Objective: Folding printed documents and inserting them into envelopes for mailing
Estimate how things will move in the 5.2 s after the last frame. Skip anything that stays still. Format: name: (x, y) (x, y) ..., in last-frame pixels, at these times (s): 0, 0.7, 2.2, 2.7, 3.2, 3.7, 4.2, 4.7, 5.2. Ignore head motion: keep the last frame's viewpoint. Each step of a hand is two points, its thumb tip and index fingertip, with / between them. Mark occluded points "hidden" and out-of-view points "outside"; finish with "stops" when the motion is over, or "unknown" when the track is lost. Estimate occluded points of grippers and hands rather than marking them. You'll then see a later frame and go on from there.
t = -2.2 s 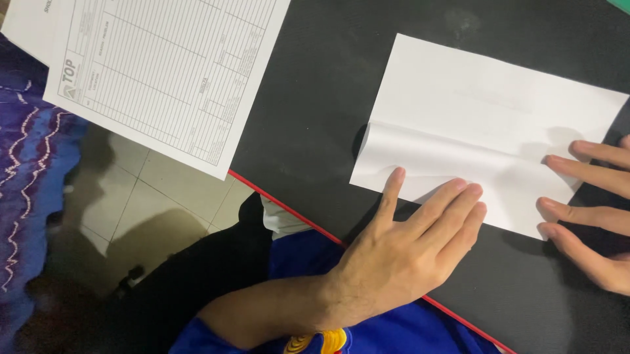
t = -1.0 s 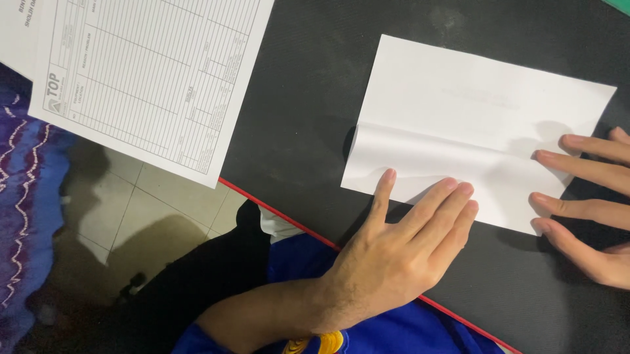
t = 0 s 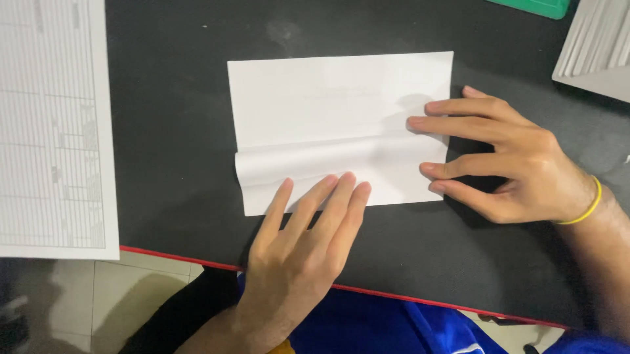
left hand: (352, 197)/(366, 188) (353, 195)/(374, 184) (338, 201)/(346, 191) (336, 203)/(346, 192) (336, 203)/(346, 189) (339, 200)/(349, 192) (332, 200)/(361, 188) (324, 184)/(337, 170) (338, 182)/(334, 182)
right hand: (432, 180)/(432, 182) (436, 177)/(437, 175) (429, 186)/(425, 170) (429, 190)/(427, 173) (430, 188)/(426, 173) (419, 186)/(395, 140) (441, 186)/(384, 120) (423, 174)/(343, 146) (424, 161)/(341, 141)

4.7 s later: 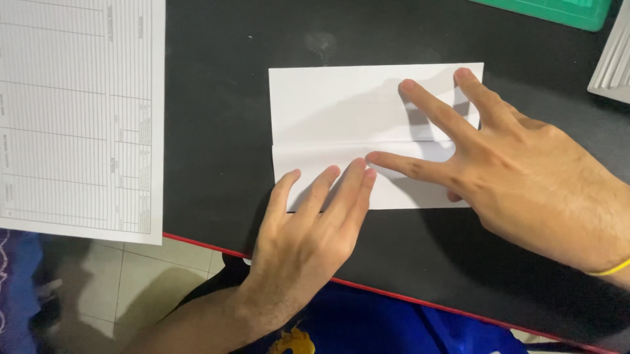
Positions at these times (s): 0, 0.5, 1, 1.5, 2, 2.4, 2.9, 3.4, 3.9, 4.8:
white printed letter sheet: (376, 139) (376, 139) (377, 138) (376, 140) (389, 136) (374, 145) (375, 145) (374, 143) (369, 145) (380, 140)
left hand: (353, 185)/(366, 172) (366, 185)/(362, 184) (353, 194)/(382, 160) (291, 184)/(349, 151) (265, 185)/(285, 147) (310, 219)/(297, 150) (306, 207)/(321, 145) (305, 198)/(295, 142) (334, 158)/(278, 59) (332, 151)/(304, 81)
right hand: (450, 181)/(372, 150) (451, 168)/(370, 146) (479, 161)/(379, 137) (454, 188)/(450, 145) (470, 186)/(491, 140) (452, 190)/(482, 148) (455, 159)/(360, 146) (465, 199)/(481, 147) (471, 185)/(472, 149) (455, 161)/(485, 76)

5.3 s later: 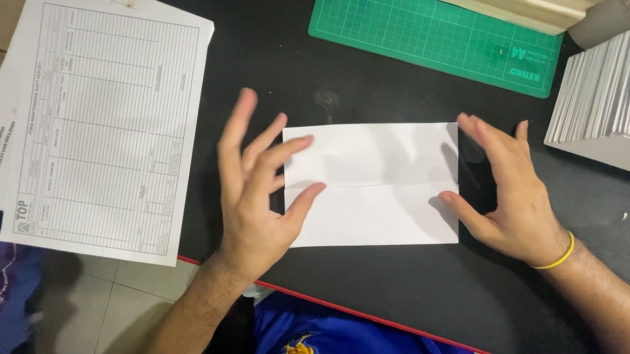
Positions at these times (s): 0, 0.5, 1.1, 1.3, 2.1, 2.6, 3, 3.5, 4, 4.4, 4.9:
white printed letter sheet: (372, 185) (412, 244) (376, 163) (378, 157) (367, 152) (366, 152) (367, 153) (369, 154) (374, 156) stops
left hand: (324, 184)/(308, 144) (311, 345)/(308, 351) (390, 255)/(398, 247) (400, 198)/(417, 174) (396, 189)/(393, 142) (396, 181)/(391, 140) (396, 183)/(390, 141) (396, 186)/(392, 142) (387, 201)/(380, 144) (385, 204)/(381, 145) (383, 206)/(373, 141)
right hand: (446, 195)/(475, 125) (551, 244)/(531, 226) (470, 161)/(481, 161) (467, 159)/(494, 115) (432, 180)/(433, 146) stops

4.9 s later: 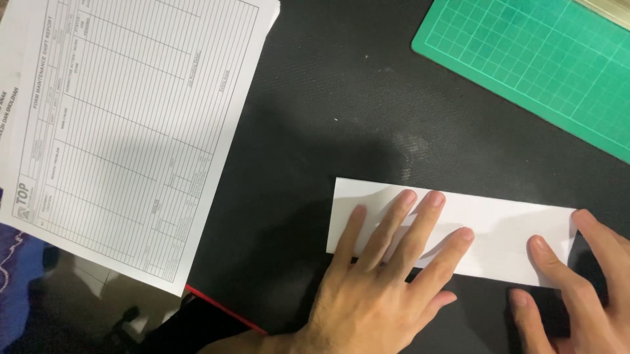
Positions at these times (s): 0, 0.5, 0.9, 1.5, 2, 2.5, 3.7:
white printed letter sheet: (449, 231) (444, 233) (449, 245) (422, 252) (405, 247) (409, 258) (435, 236)
left hand: (444, 294)/(469, 234) (451, 302)/(458, 224) (351, 256)/(439, 229) (324, 247)/(417, 252) (322, 262)/(427, 240) (338, 320)/(419, 250) (321, 240)/(421, 238)
right hand: (523, 282)/(537, 246) (510, 293)/(535, 253) (473, 285)/(544, 267) (395, 273)/(516, 313) (332, 286)/(463, 274) (373, 282)/(485, 266) (561, 279)/(559, 267)

